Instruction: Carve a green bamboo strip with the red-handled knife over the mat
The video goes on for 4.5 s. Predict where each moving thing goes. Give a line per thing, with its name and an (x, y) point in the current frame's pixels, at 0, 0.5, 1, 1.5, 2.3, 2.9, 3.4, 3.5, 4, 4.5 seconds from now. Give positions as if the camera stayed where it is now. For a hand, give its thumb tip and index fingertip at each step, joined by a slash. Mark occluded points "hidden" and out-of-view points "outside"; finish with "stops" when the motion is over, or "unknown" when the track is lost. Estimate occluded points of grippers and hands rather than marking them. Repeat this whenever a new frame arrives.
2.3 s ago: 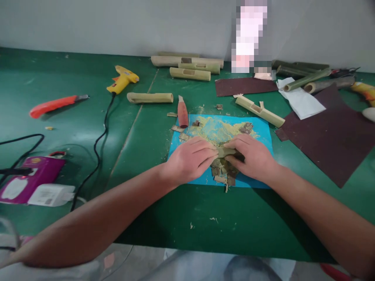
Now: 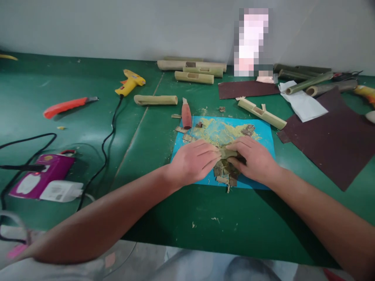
green bamboo piece: (232, 154) (233, 154) (232, 153) (233, 153) (232, 153) (239, 156) (241, 157) (242, 157) (245, 164) (244, 159)
small folded brown sandpaper piece: hidden hidden hidden (210, 145) (214, 143) (219, 150) (224, 153) (224, 153) (221, 156) (214, 151)
left hand: (220, 155)/(222, 156) (220, 155)/(221, 156) (214, 146)/(219, 147) (215, 145)/(220, 140) (217, 145)/(219, 137) (225, 151)/(225, 149) (225, 155)/(230, 153) (226, 157)/(231, 155) (232, 160)/(230, 160) (226, 153)/(224, 154)
right hand: (231, 157)/(228, 152) (230, 157)/(228, 153) (230, 157)/(229, 153) (231, 158)/(228, 154) (231, 157)/(229, 154) (227, 161)/(226, 148) (227, 160)/(233, 157) (229, 159)/(234, 159) (227, 163)/(235, 166) (228, 159)/(231, 164)

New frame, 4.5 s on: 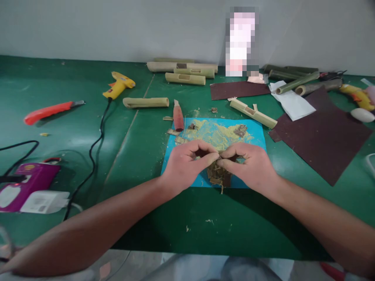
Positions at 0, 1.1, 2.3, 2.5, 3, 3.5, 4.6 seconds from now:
green bamboo piece: (234, 159) (234, 161) (228, 156) (225, 154) stops
small folded brown sandpaper piece: (205, 153) (205, 156) (198, 149) (195, 151) (196, 151) (196, 155) (195, 158)
left hand: (216, 155)/(215, 156) (217, 157)/(217, 160) (210, 153)/(210, 152) (206, 153)/(207, 150) (207, 153)/(209, 152) (207, 153)/(209, 155) (208, 155)/(213, 154)
right hand: (219, 160)/(222, 165) (217, 163)/(225, 170) (224, 158)/(222, 154) (225, 157)/(222, 150) (222, 158)/(222, 153) stops

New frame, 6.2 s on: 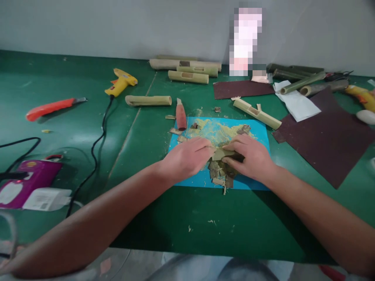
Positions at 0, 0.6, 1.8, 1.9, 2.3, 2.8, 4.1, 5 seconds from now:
left hand: (210, 154)/(212, 158) (208, 146)/(213, 143) (213, 150)/(214, 151) stops

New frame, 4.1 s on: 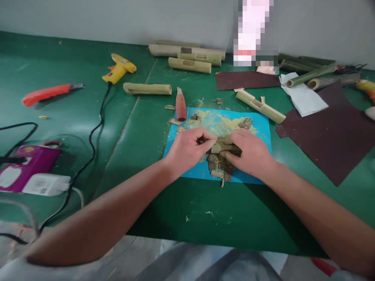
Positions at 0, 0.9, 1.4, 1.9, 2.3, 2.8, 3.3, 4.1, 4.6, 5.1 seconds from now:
green bamboo piece: (228, 147) (229, 147) (228, 147) (228, 148) (228, 147) (229, 148) (229, 146) (236, 149) (236, 146) (224, 144)
small folded brown sandpaper piece: (203, 140) (204, 142) (202, 144) (200, 147) (198, 143) (201, 144) (202, 141) (200, 141) (200, 138) (194, 135)
left hand: (212, 143)/(213, 146) (212, 144)/(214, 147) (213, 145)/(214, 148) (212, 144)/(214, 147) (212, 143)/(212, 146) (213, 145)/(212, 148) (212, 143)/(212, 147) (211, 141)/(214, 141) (209, 140)/(211, 136) (204, 134)/(206, 132)
right hand: (224, 152)/(226, 149) (223, 152)/(226, 150) (224, 151)/(226, 149) (224, 151)/(226, 148) (223, 152)/(226, 149) (223, 152)/(226, 148) (223, 151)/(226, 149) (243, 156)/(243, 141) (250, 149)/(253, 148) (231, 153)/(238, 157)

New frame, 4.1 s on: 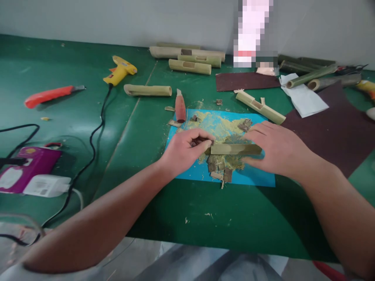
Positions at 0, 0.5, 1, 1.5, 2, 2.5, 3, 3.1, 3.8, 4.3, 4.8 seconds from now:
green bamboo piece: (236, 149) (235, 146) (224, 144) (223, 146) (223, 147) (223, 147) (222, 146) stops
small folded brown sandpaper piece: (200, 141) (199, 139) (193, 135) (194, 134) (197, 134) hidden hidden hidden hidden (209, 153) (206, 145)
left hand: (210, 141)/(213, 141) (209, 140)/(211, 136) (203, 134)/(205, 133) (204, 131)/(208, 129) (208, 131)/(213, 129) (219, 146)/(220, 147) (219, 150)/(220, 153) (220, 153)/(222, 155) (219, 148)/(219, 151) stops
right hand: (242, 156)/(243, 141) (250, 149)/(253, 149) (231, 154)/(237, 158) (224, 164)/(237, 159) (224, 162)/(233, 158) stops

